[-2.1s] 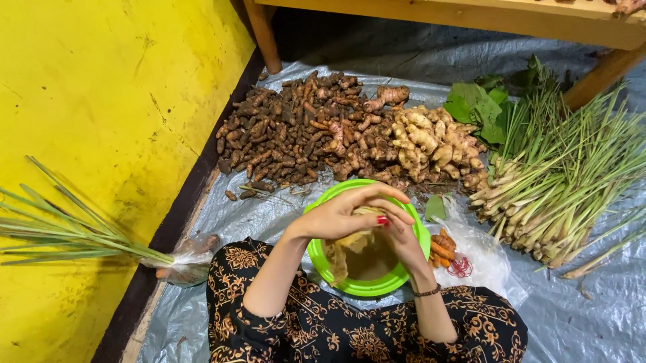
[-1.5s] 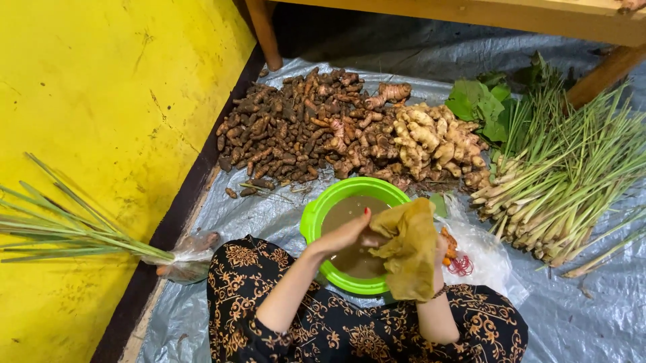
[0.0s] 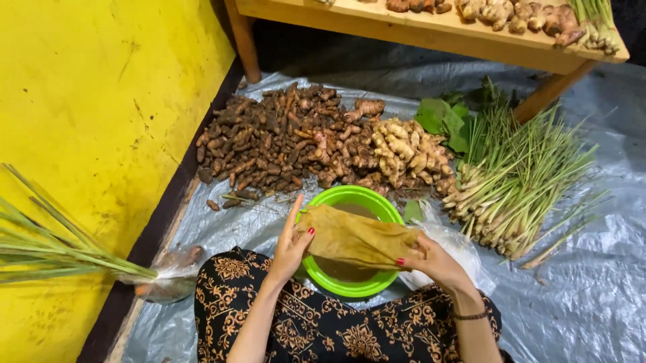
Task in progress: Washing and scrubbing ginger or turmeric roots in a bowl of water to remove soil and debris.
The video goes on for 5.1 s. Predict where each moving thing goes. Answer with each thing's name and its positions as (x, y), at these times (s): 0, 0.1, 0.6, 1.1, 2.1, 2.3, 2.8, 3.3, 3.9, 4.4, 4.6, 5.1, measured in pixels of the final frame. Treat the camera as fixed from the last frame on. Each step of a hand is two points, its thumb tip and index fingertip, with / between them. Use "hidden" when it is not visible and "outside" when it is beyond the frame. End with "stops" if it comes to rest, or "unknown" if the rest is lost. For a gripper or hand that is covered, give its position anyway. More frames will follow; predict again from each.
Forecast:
yellow-brown scrubbing cloth: (358, 239) (362, 239) (366, 230) (368, 232) (374, 198) (371, 196) (372, 225) (373, 217) (360, 233) (352, 239) (357, 240) (359, 235)
left hand: (315, 228)/(301, 192) (316, 225)/(307, 189) (314, 228)/(310, 193) (309, 234)/(318, 211) (394, 212)/(381, 189) (375, 211)/(371, 189) (350, 208)/(363, 204) (385, 215)/(376, 188) (356, 206)/(361, 193) (343, 202)/(348, 194) (358, 213)/(363, 205) (358, 213)/(367, 207)
right hand: (394, 260)/(394, 236) (403, 261)/(402, 237) (413, 243)/(442, 207) (408, 253)/(413, 220) (379, 201)/(376, 190) (387, 201)/(371, 192) (388, 230)/(387, 221) (375, 206)/(373, 205) (355, 252)/(353, 235) (358, 270)/(350, 255) (358, 247)/(352, 241) (366, 257)/(376, 232)

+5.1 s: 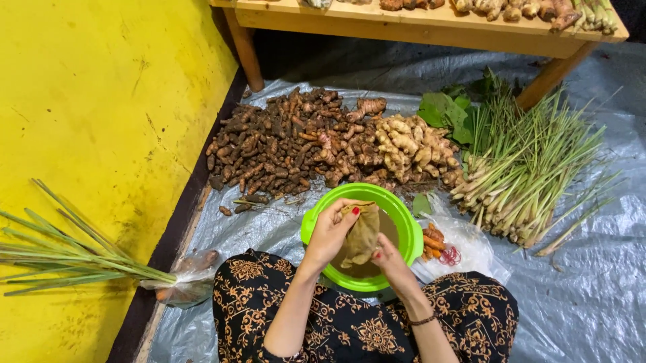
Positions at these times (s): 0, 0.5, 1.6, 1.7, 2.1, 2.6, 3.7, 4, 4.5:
yellow-brown scrubbing cloth: (360, 233) (368, 246) (364, 249) (360, 249) (356, 235) (355, 234) (385, 230) (366, 246) (358, 240)
left hand: (357, 211)/(366, 205) (364, 228)/(371, 227) (351, 240)/(341, 216) (346, 235)/(336, 214) (347, 235)/(325, 215) (360, 244)/(327, 218) (371, 255)/(375, 240) (370, 245)/(368, 232) (362, 245)/(359, 228)
right hand: (369, 255)/(378, 229) (371, 261)/(368, 258) (376, 248)/(363, 233) (377, 249)/(361, 239) (368, 268)/(347, 254) (365, 251)/(367, 234) (396, 238)/(396, 226) (378, 249)/(375, 235) (372, 252)/(368, 246)

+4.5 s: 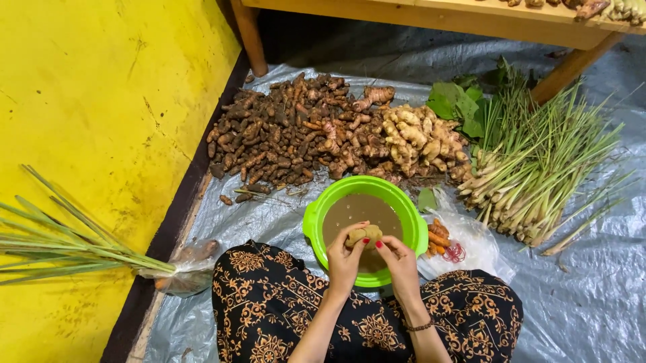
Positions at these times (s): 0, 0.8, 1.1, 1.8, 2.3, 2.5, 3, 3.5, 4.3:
yellow-brown scrubbing cloth: (363, 236) (355, 233) (361, 235) (372, 232) (363, 226) (364, 225) (384, 225) (399, 221) (393, 226)
left hand: (368, 241)/(365, 224) (354, 232)/(355, 220) (364, 237)/(360, 223) (373, 239)/(376, 220) (361, 229)/(361, 218) (359, 228)/(361, 217) (389, 218)/(381, 203) (312, 115)/(315, 103) (345, 130)/(343, 128)
right hand: (378, 248)/(373, 242) (388, 241)/(389, 224) (380, 250)/(390, 216) (371, 242)/(380, 213) (372, 230)/(376, 211) (386, 219)/(384, 203) (383, 216)/(379, 197) (401, 209)/(392, 202) (397, 216)/(389, 209)

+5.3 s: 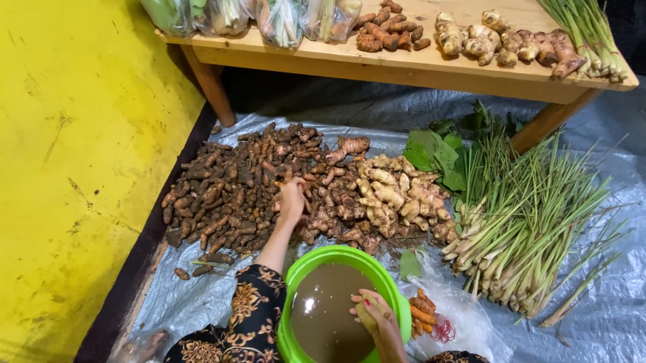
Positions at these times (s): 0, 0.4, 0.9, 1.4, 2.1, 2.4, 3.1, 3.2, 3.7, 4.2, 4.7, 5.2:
yellow-brown scrubbing cloth: (366, 317) (366, 311) (363, 332) (361, 331) (358, 318) (346, 322) (338, 323) (335, 330) (332, 332) (340, 330) stops
orange turmeric root: (297, 184) (296, 239) (315, 315) (316, 320) (311, 331) (320, 336) (323, 328) (320, 326) (313, 322) (316, 325) (318, 328) (321, 335)
left hand: (301, 185)/(311, 187) (285, 248)/(292, 240) (299, 318)/(312, 311) (317, 332)/(320, 312) (315, 346)/(315, 327) (324, 349)/(323, 330) (321, 327)/(326, 315) (315, 325)/(320, 313) (312, 326)/(315, 314) (314, 332)/(314, 316) (317, 333)/(316, 317) (322, 343)/(322, 320)
right hand: (367, 303)/(360, 292) (365, 297)/(359, 284) (366, 317)/(362, 302) (364, 315)/(361, 301) (377, 302)/(358, 291) (353, 315)/(349, 299) (329, 332)/(333, 312) (326, 338)/(325, 321) (331, 337)/(325, 325) (335, 331)/(332, 323) (340, 326)/(338, 319) (335, 328)/(333, 322)

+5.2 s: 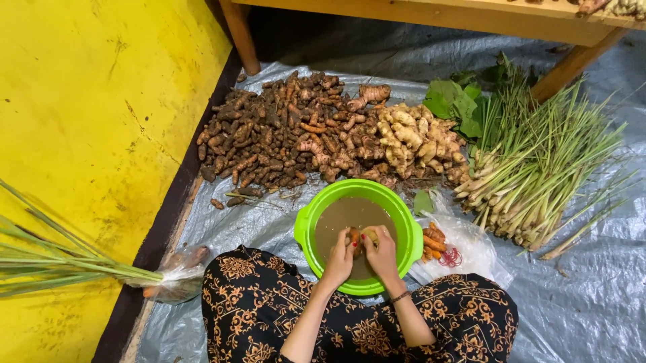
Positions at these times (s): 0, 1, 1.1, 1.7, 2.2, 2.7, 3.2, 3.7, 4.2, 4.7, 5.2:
yellow-brown scrubbing cloth: (370, 237) (351, 240) (353, 241) (368, 244) (364, 242) (373, 243) (366, 237) (364, 241) (374, 243) (370, 237) (369, 234)
orange turmeric root: (354, 239) (337, 234) (338, 234) (354, 236) (346, 235) (358, 240) (345, 236) (347, 242) (357, 241) (349, 239) (347, 243)
left hand: (355, 244)/(354, 228) (334, 232)/(338, 234) (338, 233)/(343, 234) (357, 238)/(356, 227) (347, 234)/(347, 236) (359, 241)/(365, 232) (347, 234)/(345, 235) (347, 230)/(346, 239) (366, 247)/(362, 234) (350, 235)/(347, 231) (344, 230)/(347, 237)
right hand: (365, 237)/(363, 232) (348, 251)/(346, 231) (349, 248)/(347, 229) (364, 235)/(360, 236) (355, 245)/(355, 240) (366, 239)/(363, 241) (362, 239)/(359, 229) (358, 245)/(357, 236) (368, 237)/(367, 242) (379, 223)/(363, 234) (369, 236)/(365, 219)

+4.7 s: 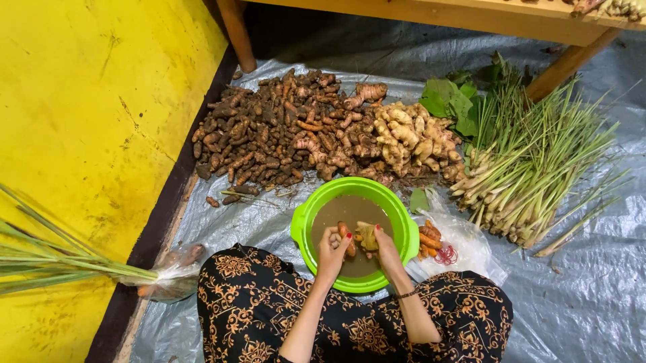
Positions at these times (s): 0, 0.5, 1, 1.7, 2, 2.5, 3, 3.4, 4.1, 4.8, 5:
left hand: (347, 235)/(344, 231) (341, 229)/(344, 236) (342, 228)/(341, 238) (347, 230)/(347, 235) (347, 231)/(347, 236) (348, 234)/(350, 233) (354, 241)/(359, 228) (333, 229)/(340, 220) (359, 244)/(359, 229) stops
right hand: (376, 222)/(361, 234) (366, 235)/(362, 219) (352, 248)/(349, 226) (357, 249)/(356, 236) (356, 247)/(355, 236) (358, 247)/(355, 238) (365, 240)/(361, 240) (363, 239)/(361, 229) stops

